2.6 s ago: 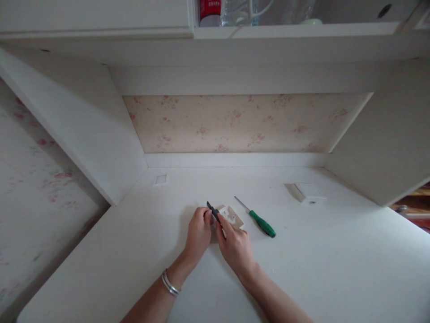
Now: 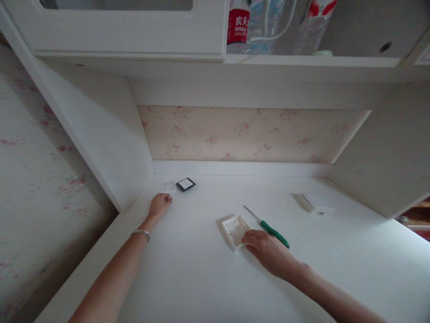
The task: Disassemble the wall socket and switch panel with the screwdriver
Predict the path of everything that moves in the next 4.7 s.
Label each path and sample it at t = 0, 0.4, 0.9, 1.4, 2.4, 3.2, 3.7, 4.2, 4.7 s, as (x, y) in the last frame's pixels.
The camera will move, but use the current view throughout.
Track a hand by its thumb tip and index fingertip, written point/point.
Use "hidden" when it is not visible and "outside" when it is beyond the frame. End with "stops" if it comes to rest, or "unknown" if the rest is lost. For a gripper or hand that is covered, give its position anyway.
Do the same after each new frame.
white socket back box: (236, 231) (196, 208) (181, 194) stops
switch body with black mechanism: (316, 204) (316, 204) (316, 204) (316, 204) (316, 204) (316, 204) (316, 201) (279, 201) (232, 221)
white switch cover frame: (317, 201) (317, 201) (317, 201) (317, 201) (317, 201) (317, 201) (316, 199) (279, 198) (232, 219)
white switch rocker: hidden hidden hidden hidden hidden hidden hidden (284, 197) (236, 217)
white switch rocker: hidden hidden hidden hidden hidden hidden hidden (275, 199) (229, 221)
left hand: (170, 199)/(171, 198) (172, 197)/(171, 197) (170, 196)/(170, 195) (166, 195)/(166, 191) (195, 205)/(193, 196) (200, 214)/(202, 209) (221, 236)/(224, 234) (224, 238)/(226, 232) (225, 246)/(217, 217)
right hand: (250, 246)/(241, 247) (211, 215)/(205, 217) (198, 197)/(190, 195) (228, 217)/(222, 212) (276, 246)/(269, 239) (288, 228)/(286, 219) (310, 205)/(325, 199) (289, 207)/(302, 198) (233, 239)/(240, 216)

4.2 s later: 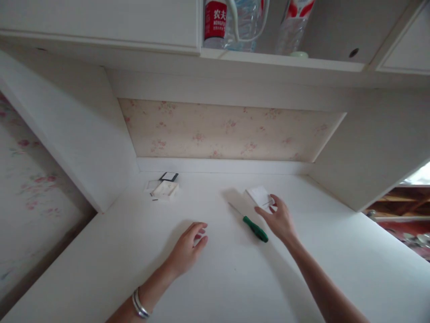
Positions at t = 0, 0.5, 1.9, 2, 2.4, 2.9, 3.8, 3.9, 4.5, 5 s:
green-handled screwdriver: (250, 223) (250, 223) (250, 223) (250, 223) (250, 223) (250, 223) (247, 232) (249, 240) (251, 245) (252, 240)
switch body with black mechanism: (260, 198) (213, 219) (206, 226) (207, 226) (207, 224) (207, 224) (210, 226) (209, 228) (208, 230) (208, 232)
white switch cover frame: (260, 196) (213, 217) (206, 225) (207, 224) (207, 222) (207, 222) (210, 225) (209, 226) (209, 229) (209, 230)
white switch rocker: (264, 195) (217, 215) (211, 224) (212, 223) (211, 221) (211, 220) (213, 223) (212, 225) stops
white switch rocker: (256, 196) (209, 219) (202, 224) (202, 223) (203, 221) (202, 221) (205, 222) (204, 225) stops
left hand: (203, 236)/(206, 230) (204, 243)/(198, 216) (201, 242)/(203, 220) (200, 241)/(201, 218) (198, 238)/(201, 218) (197, 236)/(200, 218) (215, 240)/(208, 210) (214, 243)/(207, 212) (210, 245)/(207, 215) (211, 247)/(208, 216)
right hand: (268, 204)/(281, 195) (213, 236)/(221, 213) (217, 239)/(215, 223) (218, 239)/(215, 221) (219, 236)/(216, 219) (218, 235)/(215, 220) (252, 235)/(245, 235) (253, 240)/(246, 244) (257, 246)/(248, 248) (258, 244)/(250, 243)

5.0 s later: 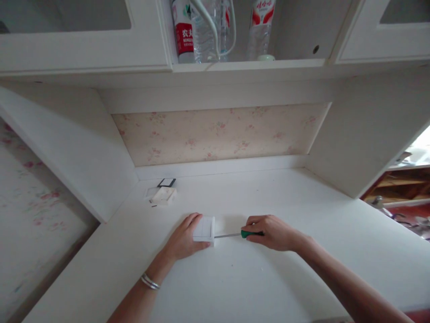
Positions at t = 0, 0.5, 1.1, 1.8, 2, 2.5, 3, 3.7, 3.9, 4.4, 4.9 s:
green-handled screwdriver: (245, 233) (244, 231) (240, 222) (247, 237) (246, 226) (247, 222) (246, 225) (243, 234) (240, 233) (225, 221) (232, 219)
white switch cover frame: (204, 229) (205, 230) (207, 232) (198, 217) (185, 211) (190, 203) (180, 191) stops
white switch rocker: (200, 227) (200, 230) (202, 232) (200, 232) (200, 232) (200, 232) (200, 232) (203, 234) stops
left hand: (207, 244)/(203, 216) (208, 246)/(203, 218) (210, 250)/(206, 218) (201, 229)/(195, 209) (189, 218)/(180, 202) (195, 210)/(193, 204) (185, 196)/(184, 189) (212, 245)/(210, 222) stops
right hand: (248, 236)/(242, 237) (245, 233)/(241, 232) (243, 225)/(236, 221) (250, 240)/(244, 237) (248, 226)/(246, 223) (250, 223)/(247, 223) (248, 230)/(246, 224) (246, 237)/(241, 235) (245, 234)/(240, 234) (230, 219)/(235, 220) (234, 219)/(245, 222)

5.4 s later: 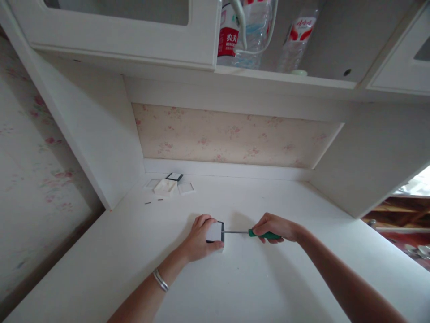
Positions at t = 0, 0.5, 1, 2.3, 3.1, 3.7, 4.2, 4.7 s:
green-handled screwdriver: (253, 232) (250, 229) (244, 223) (249, 232) (246, 229) (247, 229) (246, 226) (243, 217)
white switch rocker: (218, 231) (219, 231) (218, 232) (218, 228) (195, 198) (183, 191) stops
left hand: (223, 246)/(219, 223) (222, 245)/(218, 223) (222, 245)/(218, 222) (225, 241)/(219, 221) (199, 205)/(194, 194) (187, 193)/(181, 185) (211, 241)/(210, 216) (213, 249)/(210, 219)
right hand: (256, 232)/(264, 242) (254, 230)/(264, 240) (249, 224)/(252, 226) (252, 235)/(245, 232) (249, 232)/(244, 229) (250, 234)/(244, 231) (255, 229)/(251, 223) (258, 201)/(258, 206)

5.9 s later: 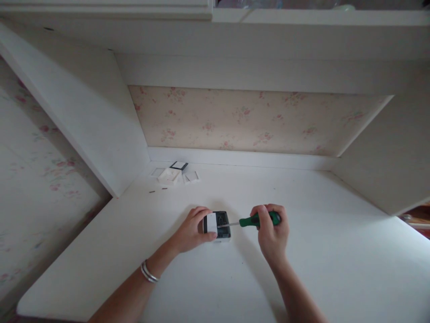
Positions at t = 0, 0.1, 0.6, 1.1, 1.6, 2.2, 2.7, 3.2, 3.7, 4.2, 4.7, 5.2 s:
green-handled screwdriver: (247, 222) (248, 219) (249, 220) (250, 219) (249, 219) (247, 223) (246, 221) (244, 221) (247, 217) (246, 218) (253, 208) (249, 207)
white switch rocker: (212, 223) (211, 223) (211, 223) (210, 222) (210, 222) (209, 220) (209, 220) (209, 220) (206, 214) (199, 181) (192, 175) (192, 175)
left hand: (215, 236)/(214, 213) (214, 236)/(214, 213) (214, 236)/(214, 214) (213, 235)/(213, 214) (213, 235)/(213, 213) (213, 233)/(212, 211) (214, 233)/(212, 212) (212, 233)/(211, 212) (210, 225)/(208, 206) (201, 188)/(198, 177) (207, 199)/(207, 195) (208, 239)/(207, 208)
right hand: (261, 208)/(264, 212) (262, 204)/(265, 208) (266, 204)/(268, 209) (265, 203)/(267, 208) (265, 203)/(265, 209) (264, 210)/(266, 215) (262, 207)/(260, 214) (258, 207)/(256, 217) (263, 204)/(260, 211) (262, 204)/(259, 211) (271, 201)/(268, 206) (266, 199)/(264, 202)

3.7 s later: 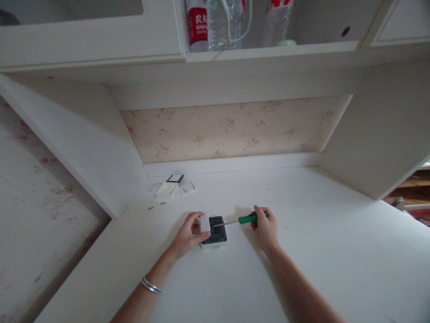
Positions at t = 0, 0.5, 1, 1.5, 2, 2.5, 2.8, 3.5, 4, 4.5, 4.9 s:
green-handled screwdriver: (243, 220) (243, 221) (248, 211) (244, 210) (231, 198) (216, 202) (215, 202) (217, 201) (217, 201) (203, 199) (207, 199)
white switch rocker: (204, 223) (195, 192) (188, 187) stops
left hand: (209, 233)/(205, 215) (198, 198)/(194, 188) (203, 208)/(203, 204) (208, 247)/(205, 217) (212, 246)/(209, 222) (212, 244)/(208, 217) stops
right hand: (256, 206)/(255, 212) (255, 205)/(254, 212) (263, 201)/(261, 207) (258, 200)/(257, 203) (231, 178)/(233, 180) (212, 190)/(216, 187) (211, 190)/(215, 186) (216, 186)/(218, 184) (215, 187)/(217, 184) (202, 201)/(200, 181) (200, 203)/(201, 188)

